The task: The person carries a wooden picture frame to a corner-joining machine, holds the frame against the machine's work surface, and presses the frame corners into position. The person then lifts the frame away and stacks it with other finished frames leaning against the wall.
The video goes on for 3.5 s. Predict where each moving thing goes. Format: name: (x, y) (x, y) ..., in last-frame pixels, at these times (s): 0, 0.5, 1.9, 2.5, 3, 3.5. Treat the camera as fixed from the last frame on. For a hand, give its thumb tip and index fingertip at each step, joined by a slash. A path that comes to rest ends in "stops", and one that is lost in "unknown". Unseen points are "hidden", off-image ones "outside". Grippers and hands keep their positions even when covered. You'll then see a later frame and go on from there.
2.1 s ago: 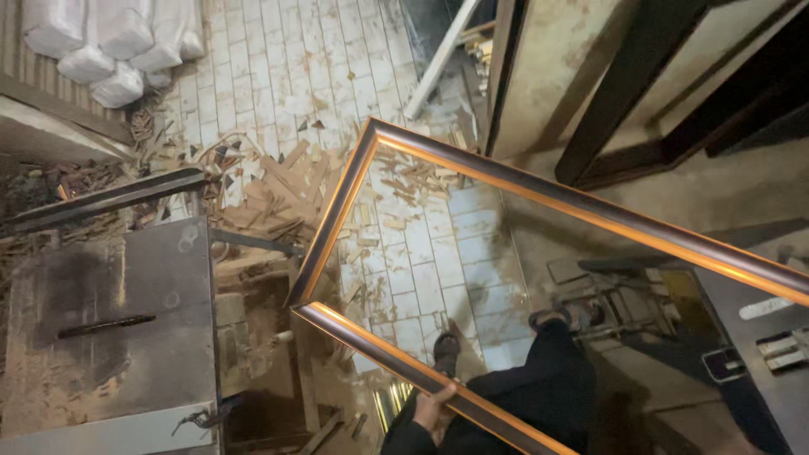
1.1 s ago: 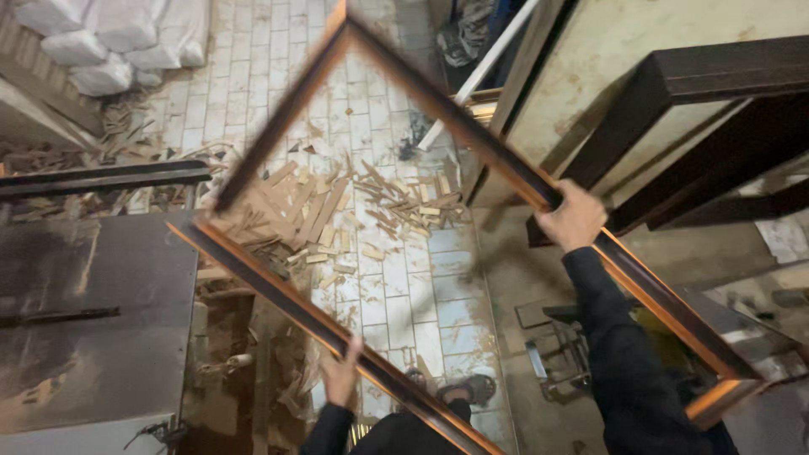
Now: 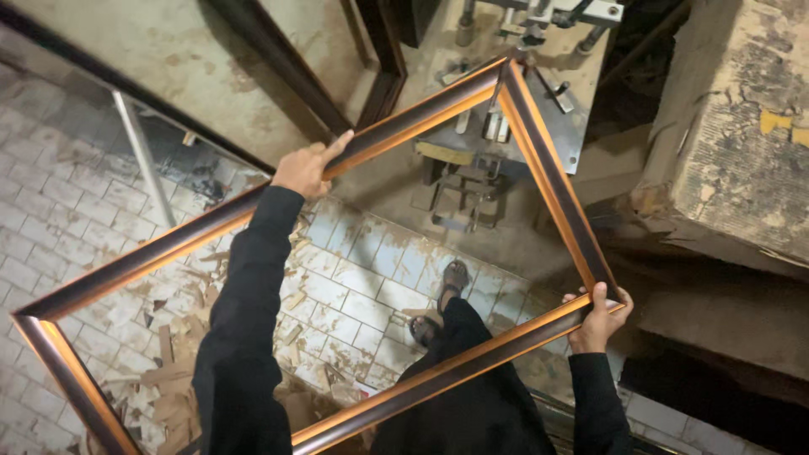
brown and gold picture frame: (259, 202) (304, 195) (343, 180) (342, 180) (343, 196) (339, 198)
left hand: (326, 185)/(350, 131) (367, 176)/(385, 130) (479, 117)/(469, 87) (481, 112)/(478, 83) (477, 129)/(476, 107) (476, 128)/(474, 106)
right hand: (600, 284)/(616, 285) (625, 256)/(644, 260) (634, 258)/(654, 262) (638, 258)/(658, 264) (637, 277)/(656, 281) (638, 274)/(656, 279)

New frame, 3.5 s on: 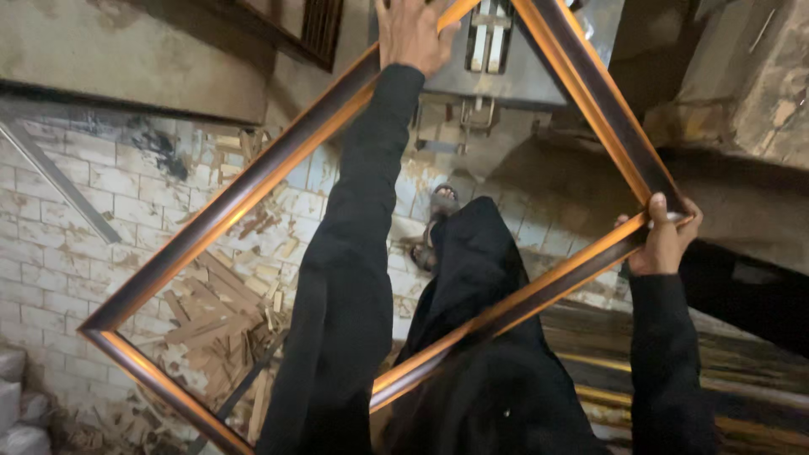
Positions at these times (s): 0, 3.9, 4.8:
brown and gold picture frame: (288, 149) (283, 141) (289, 121)
left hand: (454, 21)/outside (456, 6)/outside (300, 160)/(280, 94)
right hand: (659, 196)/(679, 197) (659, 189)/(681, 188) (661, 159)/(683, 160)

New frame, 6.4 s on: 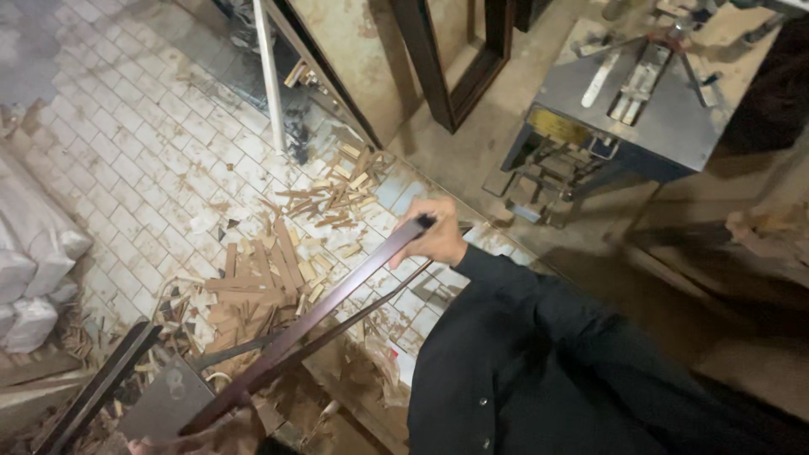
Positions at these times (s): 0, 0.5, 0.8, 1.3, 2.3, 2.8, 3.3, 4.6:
brown and gold picture frame: (322, 310) (353, 210) (406, 91) outside outside outside outside hidden
left hand: (214, 381)/(182, 391) (302, 307)/(282, 298) (352, 172)/(337, 139) (416, 42)/(397, 23) outside outside (416, 174)/(415, 152) (483, 297)/(480, 283)
right hand: (391, 256)/(402, 230) (395, 149)/(404, 118) (497, 64)/(520, 32) (682, 222)/(710, 221) (669, 202)/(701, 202) (660, 201)/(692, 201) (669, 229)/(699, 231) outside

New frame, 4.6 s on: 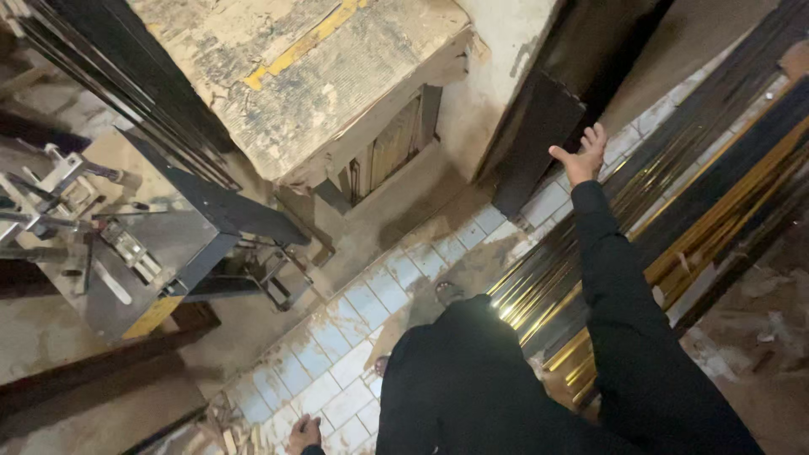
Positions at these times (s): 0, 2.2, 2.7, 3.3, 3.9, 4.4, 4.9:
L-shaped brown and gold frame half: hidden (296, 410) outside outside outside outside outside
L-shaped brown and gold frame half: hidden (297, 396) outside (153, 336) (341, 294) (290, 334) (324, 429)
left hand: (320, 401)/(310, 397) (258, 443)/(247, 438) outside/(268, 454) outside outside outside outside

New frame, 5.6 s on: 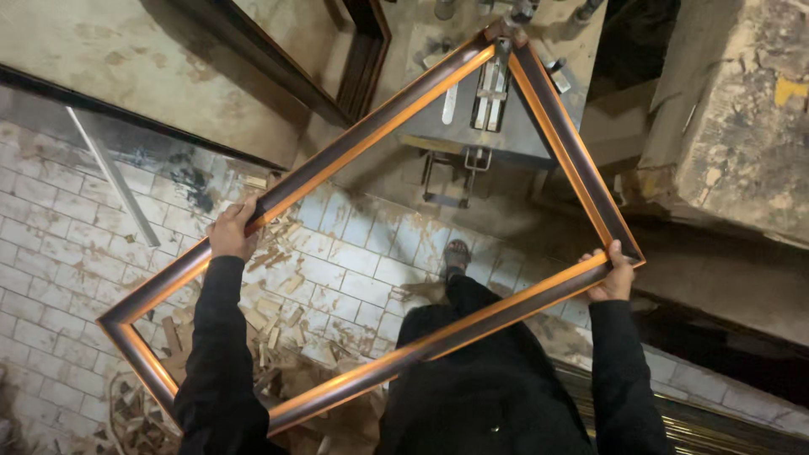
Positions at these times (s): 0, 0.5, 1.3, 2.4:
L-shaped brown and gold frame half: (303, 179) (319, 168) (314, 172) (287, 191)
L-shaped brown and gold frame half: (461, 331) (482, 334) (488, 320) (493, 342)
left hand: (261, 230)/(259, 191) (256, 226)/(264, 184) (413, 129)/(415, 82) (410, 128)/(417, 83)
right hand: (618, 233)/(607, 236) (636, 216)/(626, 222) (623, 225)/(619, 231) (630, 238)/(622, 246)

